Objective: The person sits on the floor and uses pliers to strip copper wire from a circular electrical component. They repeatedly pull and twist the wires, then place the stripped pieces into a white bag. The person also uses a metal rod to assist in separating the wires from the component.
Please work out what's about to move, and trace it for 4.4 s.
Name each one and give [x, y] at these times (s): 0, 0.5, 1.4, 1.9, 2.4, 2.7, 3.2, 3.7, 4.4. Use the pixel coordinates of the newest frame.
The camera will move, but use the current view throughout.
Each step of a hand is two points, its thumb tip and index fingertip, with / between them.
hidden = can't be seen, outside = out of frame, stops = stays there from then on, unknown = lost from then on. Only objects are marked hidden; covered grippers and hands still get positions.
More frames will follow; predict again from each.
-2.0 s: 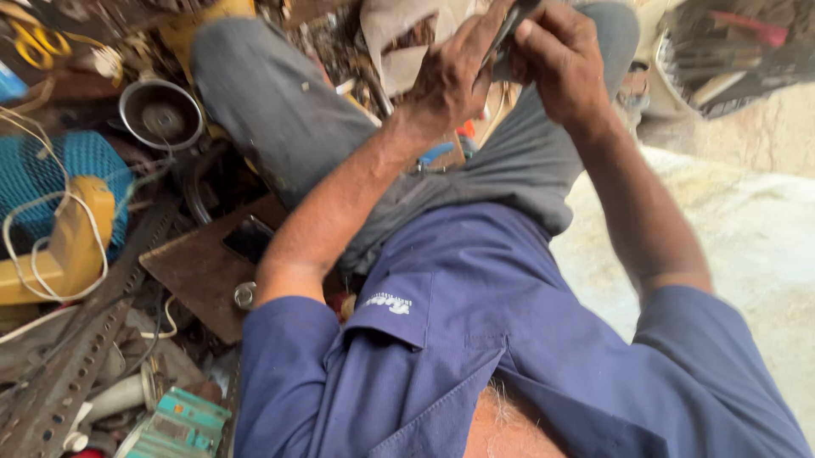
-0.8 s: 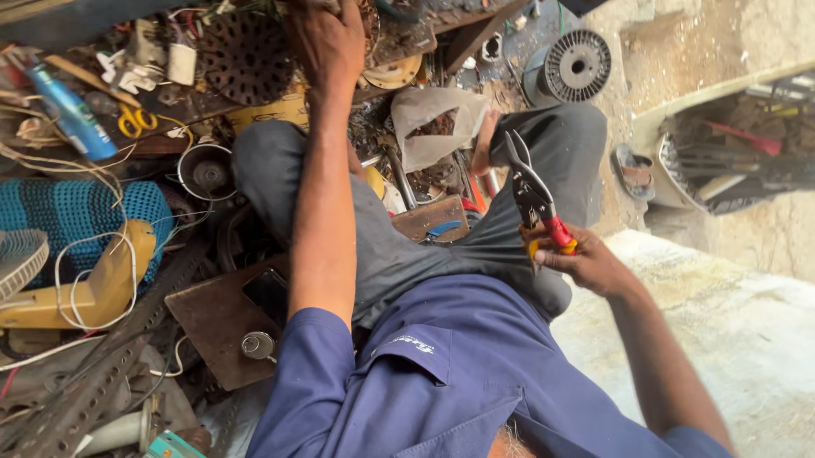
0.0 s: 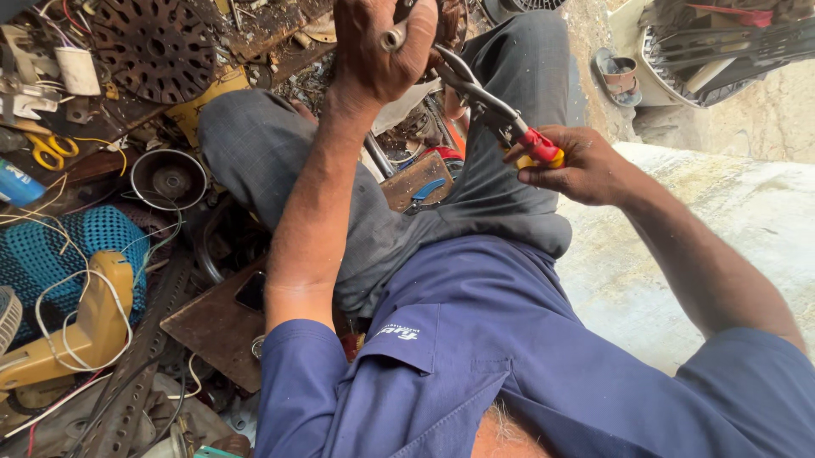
tin snips with red and yellow handles: [499, 114] [502, 121] outside outside outside stops
round motor stator with copper windings: [418, 25] [378, 15] outside [210, 4] [231, 2] outside outside [361, 2] outside
right hand: [519, 180]/[511, 158] [501, 165]/[516, 143] [426, 29]/[464, 22] outside outside [458, 79]/[474, 41] unknown

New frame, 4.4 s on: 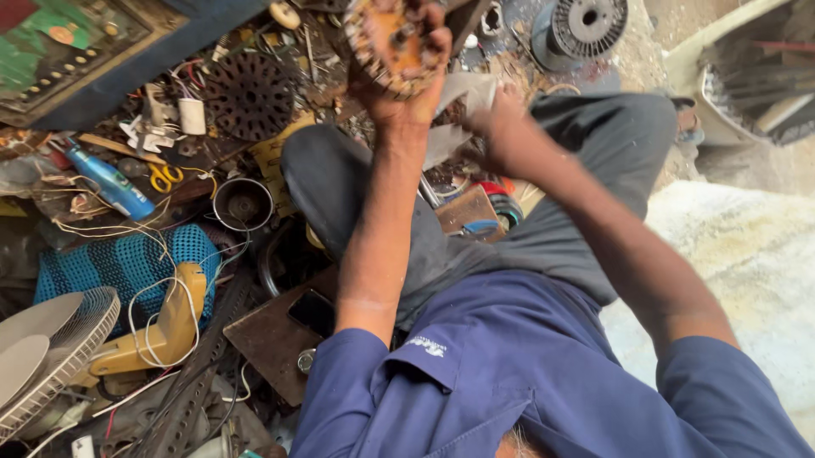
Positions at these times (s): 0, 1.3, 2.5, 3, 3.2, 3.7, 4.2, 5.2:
round motor stator with copper windings: [392, 42] [303, 31] [473, 45] [475, 41] [485, 57] [583, 88] [586, 103] [573, 104]
long-nose pliers with dark blue handles: hidden outside [531, 129] [508, 118] [518, 116] [581, 153] [622, 148] [612, 121]
left hand: [355, 38]/outside [255, 47]/outside [444, 15]/outside [438, 26]/outside [462, 30]/[498, 6] [564, 71]/[603, 57] [568, 69]/[591, 80] [560, 67]/[597, 82]
right hand: [469, 155]/[470, 132] [378, 11]/outside [533, 164]/[521, 149] [498, 144]/[483, 147] [509, 144]/[489, 163] [571, 184]/[560, 180] [610, 165]/[601, 188] [615, 143]/[585, 146]

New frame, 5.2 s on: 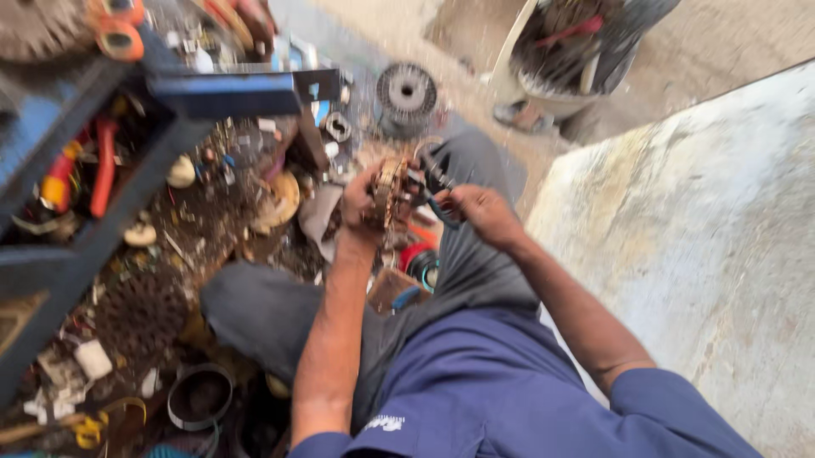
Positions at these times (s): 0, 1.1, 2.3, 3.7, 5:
round motor stator with copper windings: [391, 193] [195, 229] [191, 236] stops
long-nose pliers with dark blue handles: [439, 178] [470, 181] [458, 193] [439, 197] [429, 201]
left hand: [374, 168]/[408, 162] [195, 213]/[130, 222] [386, 203]/[390, 194] [434, 214]/[441, 205] [434, 211]/[419, 199]
right hand: [454, 191]/[439, 201] [493, 169]/[485, 203] [458, 205]/[454, 208] [454, 205]/[447, 218] [432, 210]/[433, 215]

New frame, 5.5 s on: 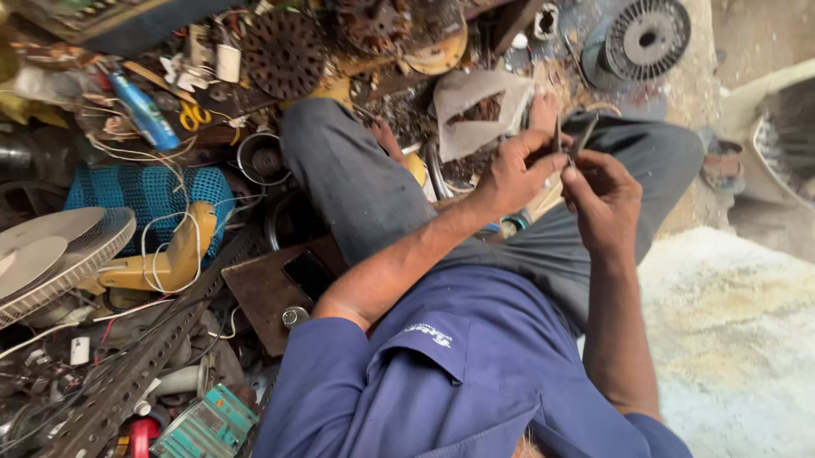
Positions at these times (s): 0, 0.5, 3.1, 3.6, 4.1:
long-nose pliers with dark blue handles: [568, 155] [546, 152] hidden hidden outside
left hand: [564, 159]/[569, 143] [544, 152]/[547, 142] unknown
right hand: [571, 171]/[574, 154] [540, 186]/[533, 149] unknown

